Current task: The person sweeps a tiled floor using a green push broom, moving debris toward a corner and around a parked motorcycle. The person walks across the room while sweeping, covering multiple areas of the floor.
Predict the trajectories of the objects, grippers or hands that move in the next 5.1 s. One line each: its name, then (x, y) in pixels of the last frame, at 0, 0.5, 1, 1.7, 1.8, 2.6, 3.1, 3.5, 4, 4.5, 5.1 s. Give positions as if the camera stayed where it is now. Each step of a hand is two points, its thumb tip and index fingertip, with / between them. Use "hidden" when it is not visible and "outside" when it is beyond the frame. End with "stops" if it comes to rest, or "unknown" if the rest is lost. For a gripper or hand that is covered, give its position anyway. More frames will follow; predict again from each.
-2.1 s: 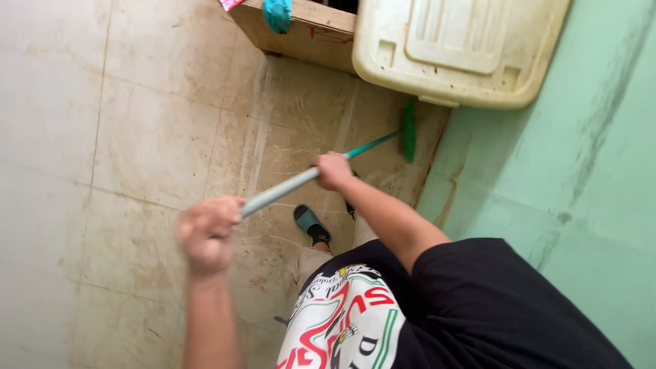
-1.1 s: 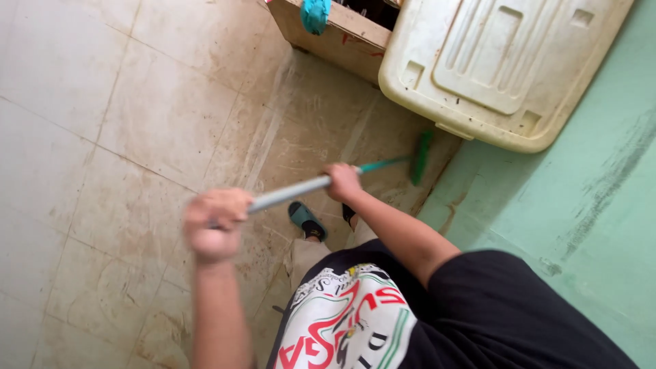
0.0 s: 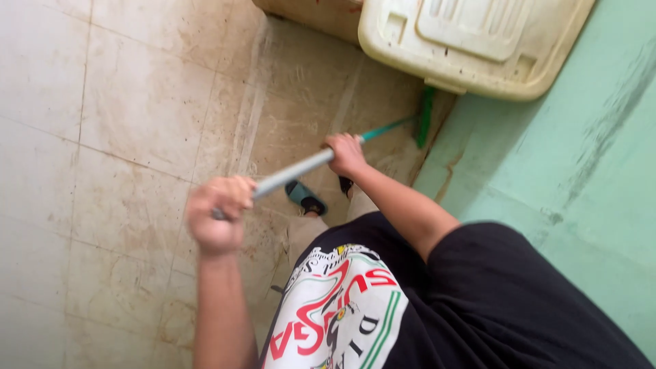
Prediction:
green push broom with grey and teal handle: (320, 159) (227, 169) (376, 136) (326, 183) (282, 177) (299, 234) (233, 283) (299, 312) outside outside outside
left hand: (213, 200)/(227, 222) (59, 349)/(90, 351) (299, 132)/(295, 159) (235, 216)/(232, 240) (143, 249)/(162, 260) (177, 281)/(183, 296) outside outside outside outside outside
right hand: (330, 157)/(322, 150) (240, 156)/(228, 156) (368, 130)/(364, 126) (329, 166)/(324, 161) (283, 160)/(279, 158) (304, 209)/(300, 200) (236, 248)/(230, 250) (295, 269)/(291, 268) (269, 319)/(264, 325) (228, 316)/(222, 318) (261, 364)/(257, 367)

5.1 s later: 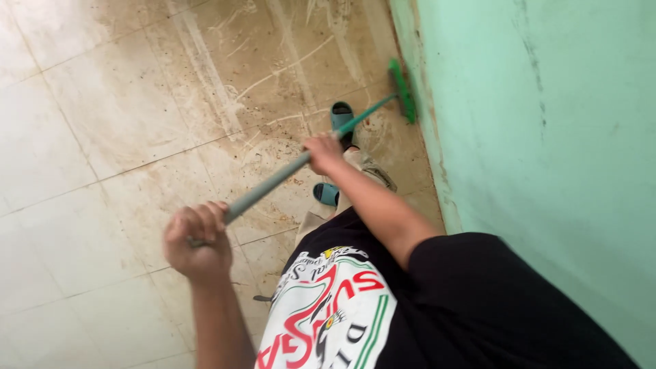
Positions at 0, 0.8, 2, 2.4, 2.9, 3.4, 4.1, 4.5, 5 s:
green push broom with grey and teal handle: (299, 162) (321, 203) (311, 254) (365, 245) (226, 224) (295, 170) outside (210, 31) outside
left hand: (191, 219)/(200, 242) (225, 273)/(232, 289) outside (293, 366)/outside outside (186, 239)/(198, 253) outside (14, 5)/(49, 48) outside/(139, 18)
right hand: (312, 157)/(307, 161) (328, 188)/(323, 182) (292, 222)/(287, 225) (363, 227)/(357, 219) (230, 202)/(226, 195) (320, 160)/(316, 157) (96, 54)/(105, 50) (260, 63)/(257, 64) (185, 47)/(182, 38)

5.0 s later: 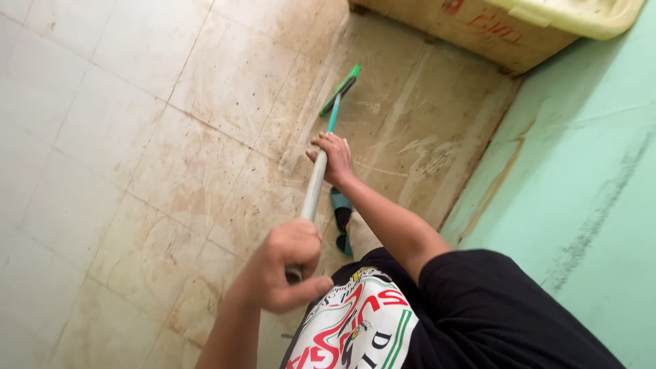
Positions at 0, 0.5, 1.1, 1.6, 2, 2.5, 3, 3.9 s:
green push broom with grey and teal handle: (320, 164) (394, 172) outside (430, 36) outside (439, 44) outside outside
left hand: (335, 281)/(296, 279) (335, 156)/(320, 180) outside outside outside outside/(370, 14) outside outside
right hand: (309, 152)/(312, 145) (394, 185)/(393, 176) (305, 11)/(305, 11) (424, 82)/(416, 77) (342, 22)/(341, 21) (430, 84)/(425, 76) (395, 15)/(388, 8) outside

